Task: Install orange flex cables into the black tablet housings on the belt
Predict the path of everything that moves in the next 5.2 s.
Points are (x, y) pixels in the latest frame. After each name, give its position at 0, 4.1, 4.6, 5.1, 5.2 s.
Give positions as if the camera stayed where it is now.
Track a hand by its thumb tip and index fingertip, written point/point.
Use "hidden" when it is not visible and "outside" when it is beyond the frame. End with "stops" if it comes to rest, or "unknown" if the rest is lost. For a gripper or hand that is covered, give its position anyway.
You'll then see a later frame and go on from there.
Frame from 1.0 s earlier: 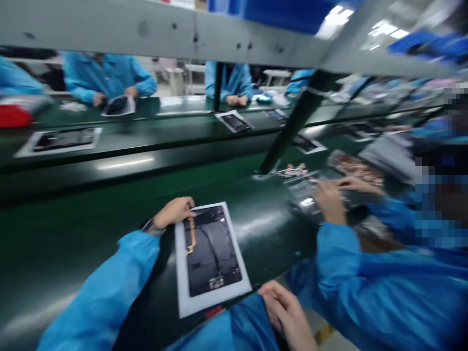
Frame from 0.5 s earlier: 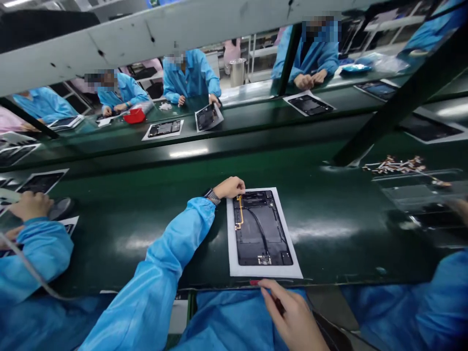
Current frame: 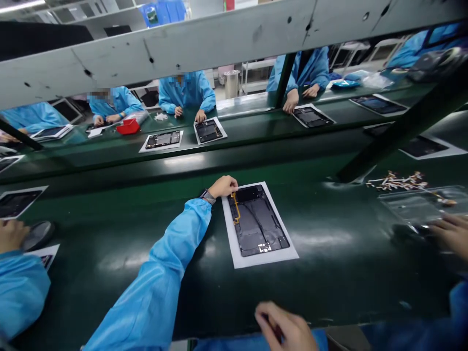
black tablet housing on white foam sheet: (257, 221) (358, 143) stops
left hand: (237, 190)/(237, 191) (325, 268)/(313, 253) (320, 262)/(308, 251) (294, 261)/(290, 258) (282, 257)/(281, 258)

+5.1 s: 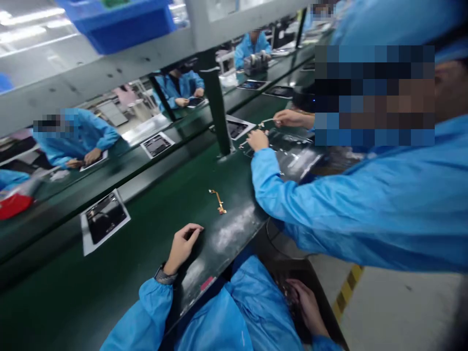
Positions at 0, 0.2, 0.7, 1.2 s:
orange flex cable: (219, 200) (219, 200) (218, 199) (176, 207)
left hand: (199, 230)/(202, 230) (192, 233)/(196, 234) (198, 238)/(202, 235) (171, 230)/(175, 226)
right hand: (292, 275)/(289, 283) (263, 271)/(268, 279) (216, 214)/(220, 209) (172, 197)/(180, 191)

